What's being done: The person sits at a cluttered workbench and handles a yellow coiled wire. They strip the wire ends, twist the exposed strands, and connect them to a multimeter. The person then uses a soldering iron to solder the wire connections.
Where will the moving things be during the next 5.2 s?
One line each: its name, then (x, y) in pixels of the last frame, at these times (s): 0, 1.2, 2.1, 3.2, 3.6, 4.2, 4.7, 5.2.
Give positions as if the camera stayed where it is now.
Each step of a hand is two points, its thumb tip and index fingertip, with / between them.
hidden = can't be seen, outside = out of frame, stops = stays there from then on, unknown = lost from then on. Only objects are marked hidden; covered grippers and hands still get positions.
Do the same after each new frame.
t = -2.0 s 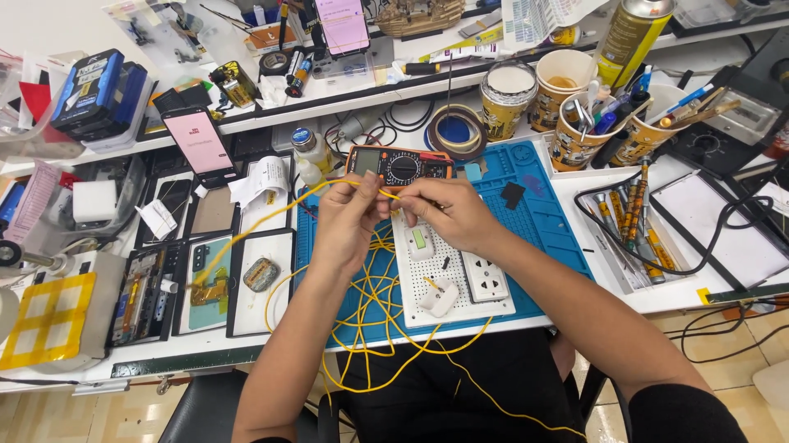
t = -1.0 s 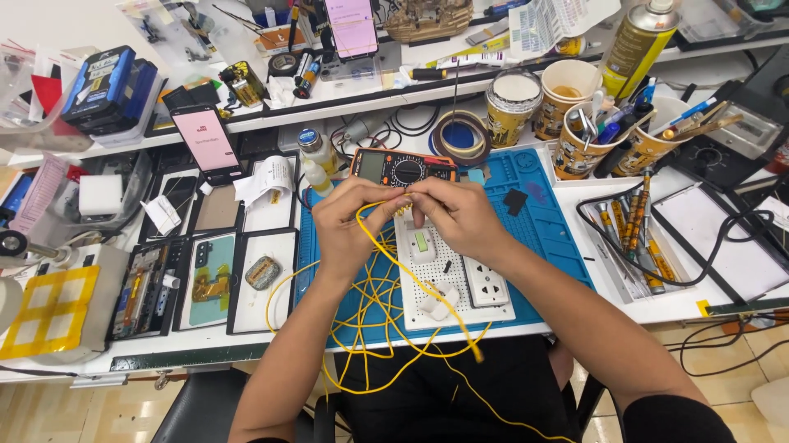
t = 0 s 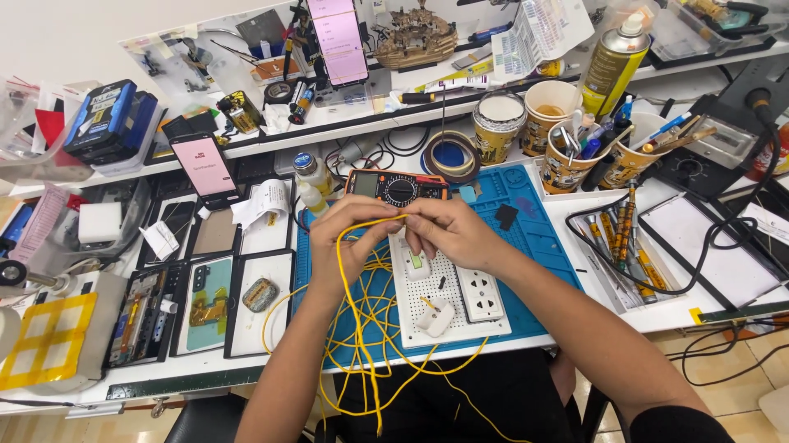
yellow wire: (382, 220) (377, 217) (388, 216) (384, 228) (399, 224) (381, 225) (388, 211) (388, 208)
left hand: (396, 218)/(395, 211) (388, 211)/(377, 227) (375, 198)/(374, 206) (400, 220)/(390, 221) (413, 227)/(398, 220) (398, 217)/(391, 222) (395, 227)/(398, 216) (191, 153)/(175, 127)
right hand: (408, 216)/(392, 229) (400, 226)/(390, 228) (402, 221)/(397, 229) (405, 215)/(395, 218) (413, 214)/(403, 231) (402, 222)/(393, 231) (406, 212)/(408, 224) (408, 212)/(406, 222)

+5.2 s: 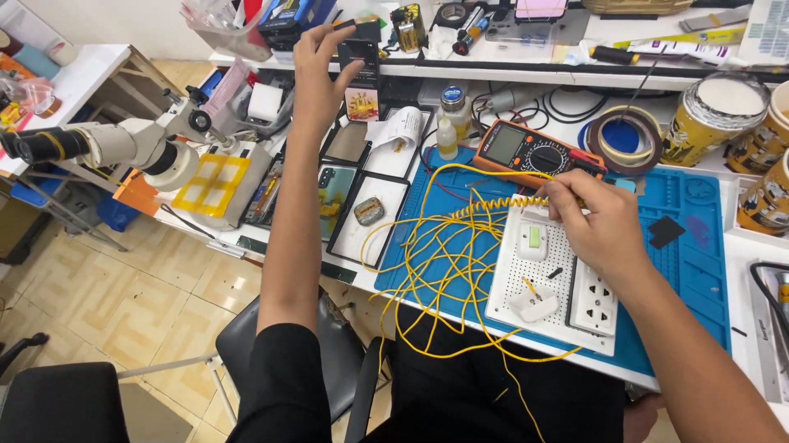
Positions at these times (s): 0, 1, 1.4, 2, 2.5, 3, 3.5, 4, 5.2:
yellow wire: (530, 174) (555, 166) (565, 175) (555, 181) (546, 178) (537, 175) (547, 173) (545, 176) (545, 185)
left hand: (358, 60)/(353, 29) (547, 177)/(538, 158) (550, 177)/(552, 169) (536, 197)/(535, 198) (526, 170)/(521, 181) (526, 173)/(525, 164) (530, 172)/(525, 166) (529, 181)/(535, 175) (518, 187)/(529, 194)
right hand: (552, 185)/(543, 195) (572, 172)/(559, 190) (573, 167)/(573, 208) (572, 173)/(565, 186) (558, 187)/(552, 181) (544, 184)/(535, 181) (555, 178)/(550, 177) (554, 181)/(551, 177) (570, 184)/(564, 182)

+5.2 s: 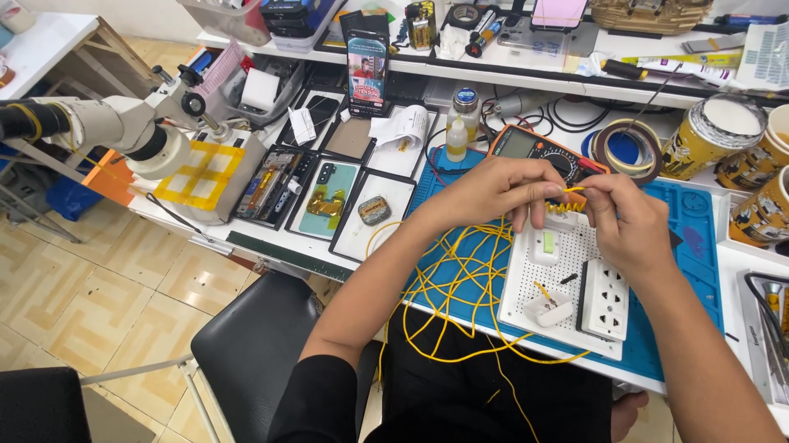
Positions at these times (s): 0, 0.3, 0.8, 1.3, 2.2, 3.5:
yellow wire: (572, 190) (564, 189) (573, 182) (539, 184) (538, 182) (564, 180)
left hand: (554, 189)/(563, 198) (563, 194)/(549, 187) (558, 191)/(555, 192) (373, 77)/(362, 12) (383, 80)/(367, 19) (540, 185)/(559, 179)
right hand: (590, 190)/(583, 188) (574, 192)/(570, 191) (583, 183)/(577, 182) (570, 190)/(559, 189) (568, 190)/(558, 187) (578, 188)/(574, 178)

